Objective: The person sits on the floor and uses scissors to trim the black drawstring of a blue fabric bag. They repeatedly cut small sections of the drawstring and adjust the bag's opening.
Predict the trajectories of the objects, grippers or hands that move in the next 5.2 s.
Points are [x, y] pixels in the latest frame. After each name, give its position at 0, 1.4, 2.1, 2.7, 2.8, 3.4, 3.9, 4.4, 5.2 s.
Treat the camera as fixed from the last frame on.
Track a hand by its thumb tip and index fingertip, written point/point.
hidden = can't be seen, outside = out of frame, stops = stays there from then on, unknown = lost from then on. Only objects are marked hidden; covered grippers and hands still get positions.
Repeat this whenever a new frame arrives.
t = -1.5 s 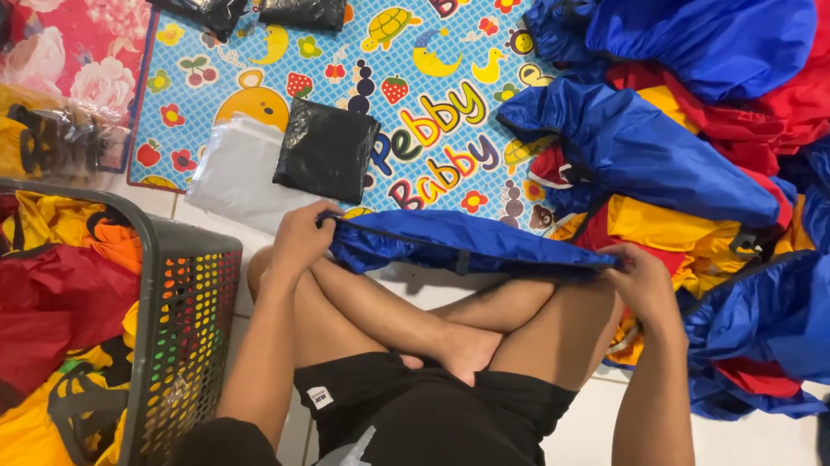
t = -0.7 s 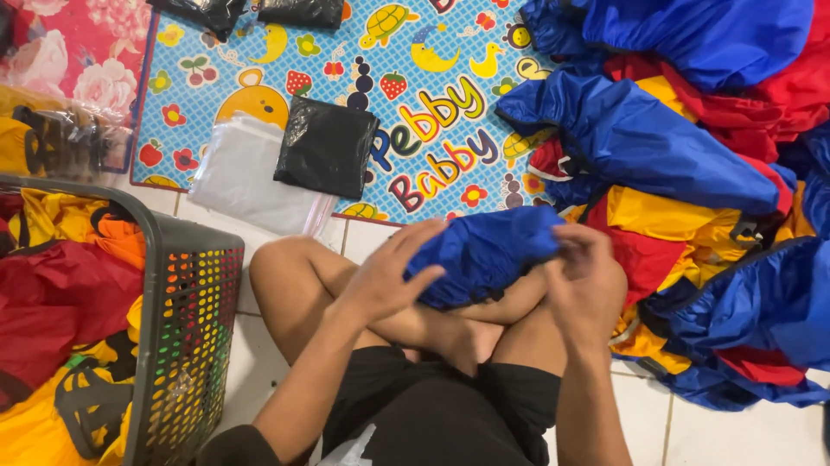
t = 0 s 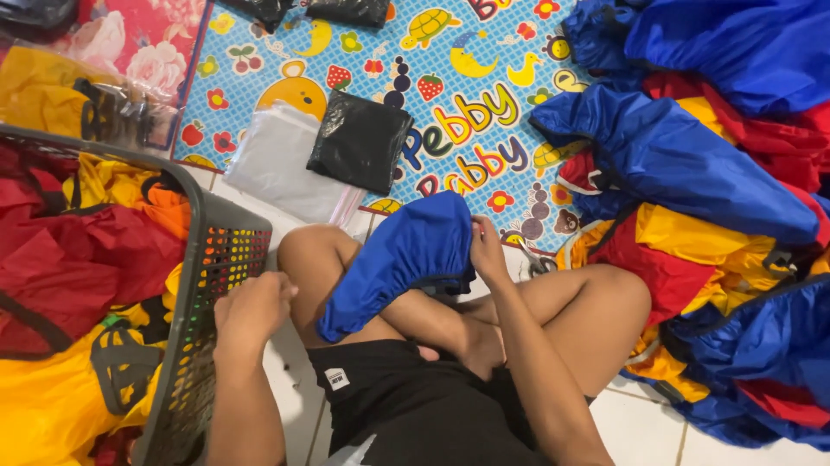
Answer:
blue fabric bag with black trim: [405, 256] [471, 208] [484, 188] [465, 223] [458, 234] [489, 156] [475, 185] [472, 192] [441, 194]
left hand: [291, 290]/[289, 293] [427, 219]/[432, 220] [386, 134]/[385, 161] [388, 198]/[391, 210] [368, 182]/[372, 197] [395, 180]/[391, 190] [387, 210]/[397, 218] [434, 210]/[451, 196] [430, 210]/[434, 202]
right hand: [476, 222]/[470, 216] [467, 271]/[473, 258] [589, 211]/[590, 205] [539, 259]/[536, 250] [552, 249]/[553, 241] [557, 244]/[566, 220] [555, 264]/[547, 259] [497, 163]/[498, 143] [451, 217]/[449, 209]

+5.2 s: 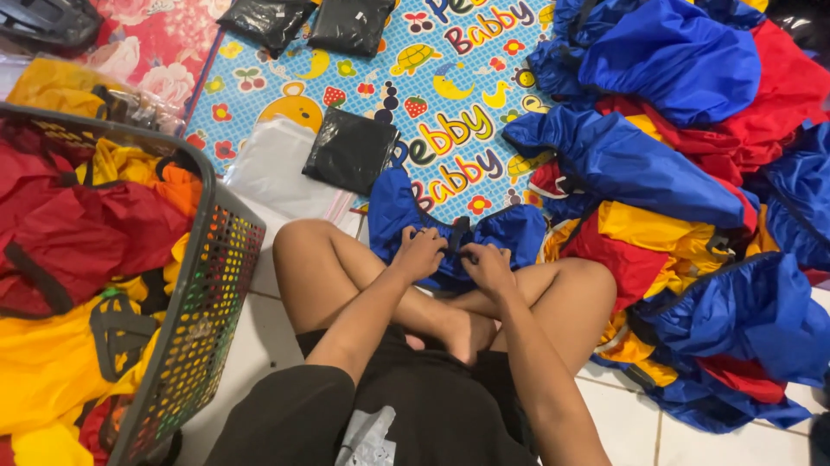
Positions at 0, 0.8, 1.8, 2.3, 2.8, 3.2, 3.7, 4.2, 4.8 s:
blue fabric bag with black trim: [454, 239] [450, 254] [518, 311] [517, 270] [512, 247] [505, 239] [497, 240] [466, 214] [482, 209]
left hand: [442, 255]/[446, 247] [467, 276]/[464, 269] [520, 282]/[527, 268] [537, 218]/[539, 213] [504, 200]/[505, 198] [524, 209]/[523, 210] [519, 191]/[517, 193] [481, 176]/[483, 179] [493, 189]/[495, 185]
right hand: [463, 262]/[461, 255] [481, 271]/[475, 263] [568, 284]/[568, 251] [559, 225]/[571, 189] [522, 211]/[524, 187] [545, 218]/[553, 208] [530, 206]/[541, 211] [537, 276]/[543, 267] [581, 201]/[585, 194]

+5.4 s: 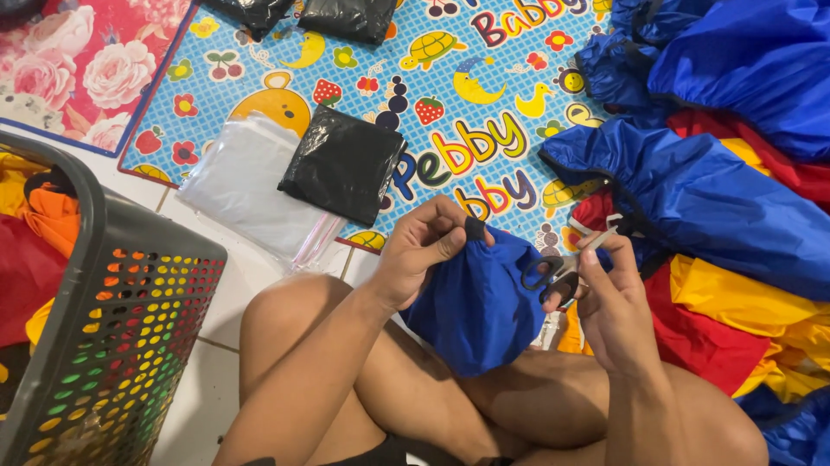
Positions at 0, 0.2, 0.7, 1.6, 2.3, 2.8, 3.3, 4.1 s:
blue fabric bag with black trim: [477, 300] [473, 301] [473, 301] [464, 273] [477, 292] [473, 295] stops
black-handled scissors: [564, 265] [571, 248] [568, 250] [547, 256] [537, 283] [541, 280] [540, 279] [528, 287]
left hand: [476, 229]/[478, 231] [486, 235]/[487, 234] [494, 243]/[492, 246] [442, 200]/[441, 203] [494, 273]/[495, 250] [497, 272]/[502, 251] [505, 270]/[514, 246] [487, 257]/[496, 253]
right hand: [586, 255]/[583, 241] [582, 266]/[579, 235] [559, 272]/[576, 222] [535, 270]/[559, 225] [533, 309]/[549, 256] [548, 300]/[546, 268] [546, 302]/[546, 268] [528, 312]/[532, 273]

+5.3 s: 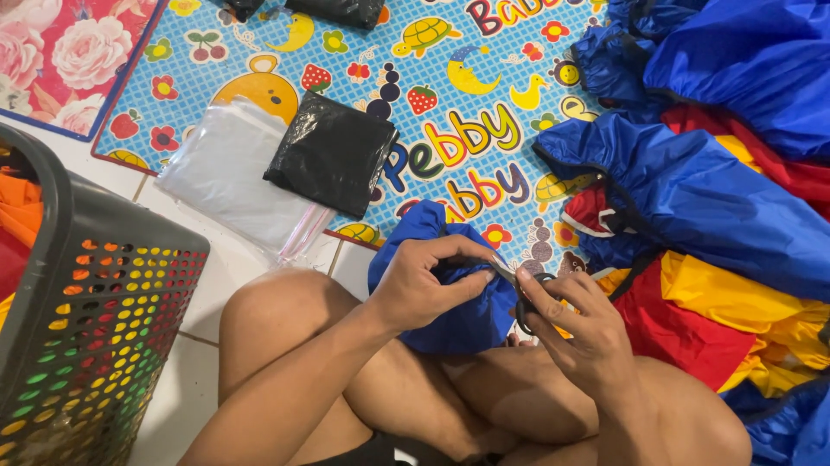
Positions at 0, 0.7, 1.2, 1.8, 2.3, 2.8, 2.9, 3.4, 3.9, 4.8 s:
blue fabric bag with black trim: [454, 295] [458, 297] [460, 293] [458, 288] [465, 289] [464, 290] [460, 288] [482, 280] [462, 265] [459, 277]
black-handled scissors: [521, 286] [537, 291] [543, 289] [526, 288] [537, 288] [537, 289] [535, 290] [537, 284] [534, 287] [523, 294]
left hand: [491, 274]/[496, 263] [492, 268]/[492, 256] [488, 268]/[488, 256] [484, 263]/[483, 260] [485, 270]/[483, 258] [486, 281]/[485, 259] [487, 272]/[487, 257] [477, 259]/[457, 259] [487, 281]/[482, 265] [484, 265]/[479, 257]
right hand: [526, 310]/[521, 275] [542, 326]/[542, 277] [545, 318]/[552, 277] [527, 316]/[532, 276] [538, 315]/[545, 275] [536, 320]/[544, 278] [535, 317]/[542, 277] [533, 311]/[546, 271] [532, 314]/[542, 275] [525, 321]/[530, 281]

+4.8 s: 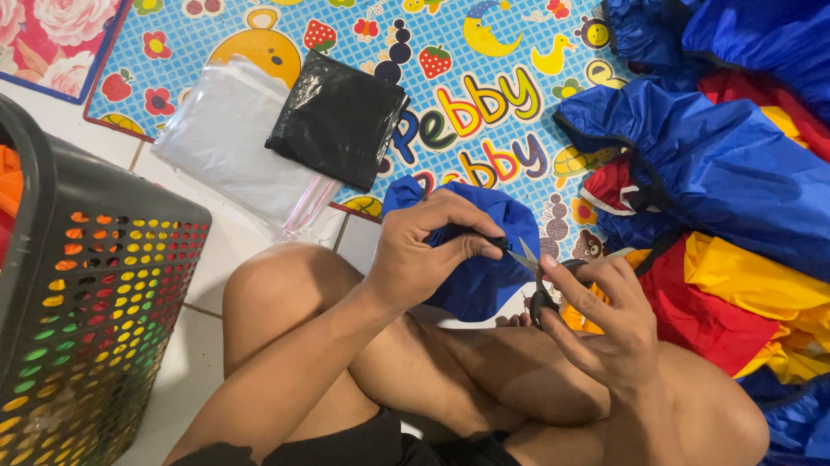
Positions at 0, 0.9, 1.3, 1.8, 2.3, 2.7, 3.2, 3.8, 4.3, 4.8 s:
blue fabric bag with black trim: [473, 256] [467, 252] [458, 250] [467, 262] [465, 265] [469, 266] [465, 262] [469, 261] [483, 277] [488, 276]
black-handled scissors: [539, 274] [532, 273] [532, 270] [532, 267] [533, 266] [547, 261] [551, 269] [544, 268] [543, 258] [541, 252]
left hand: [501, 244]/[496, 236] [503, 248]/[505, 242] [506, 252]/[507, 245] [509, 255]/[509, 241] [509, 255]/[511, 240] [512, 252]/[514, 237] [499, 239]/[502, 226] [516, 269]/[516, 259] [523, 290]/[523, 276] [529, 278]/[514, 273]
right hand: [540, 303]/[548, 262] [539, 295]/[540, 262] [537, 292]/[539, 260] [538, 296]/[536, 256] [539, 289]/[536, 252] [554, 282]/[552, 245] [551, 300]/[557, 250] [522, 294]/[543, 231] [522, 284]/[529, 238] [518, 274]/[531, 232]

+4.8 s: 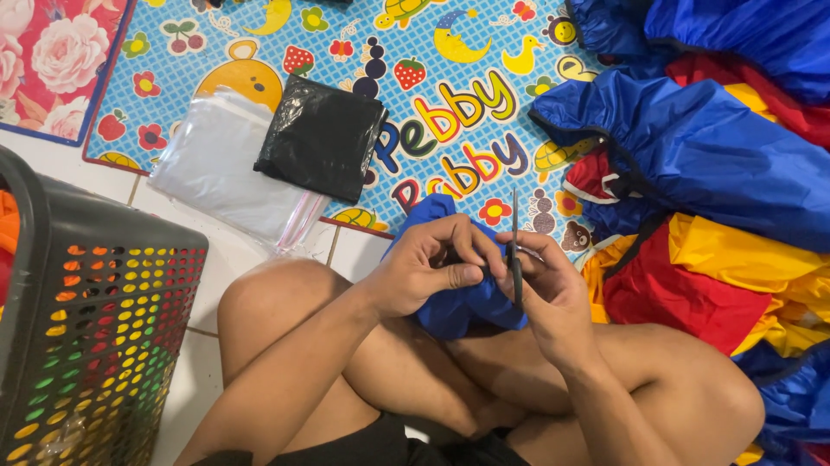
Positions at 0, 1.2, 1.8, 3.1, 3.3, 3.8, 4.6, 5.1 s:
blue fabric bag with black trim: [456, 277] [452, 259] [443, 266] [440, 272] [440, 273] [450, 273] [455, 245] [457, 261]
black-handled scissors: [515, 250] [516, 284] [509, 294] [503, 279] [503, 277] [521, 277] [512, 265] [520, 269]
left hand: [494, 275]/[482, 272] [472, 261]/[467, 239] [463, 259]/[456, 250] [461, 252]/[444, 237] [460, 250]/[443, 235] [472, 236]/[468, 229] [471, 238]/[478, 212] [472, 239]/[468, 222]
right hand: [493, 273]/[504, 232] [529, 323]/[533, 261] [523, 320]/[507, 277] [511, 305]/[499, 261] [514, 301]/[500, 261] [520, 313]/[522, 243] [517, 299]/[521, 243] [523, 302]/[527, 250]

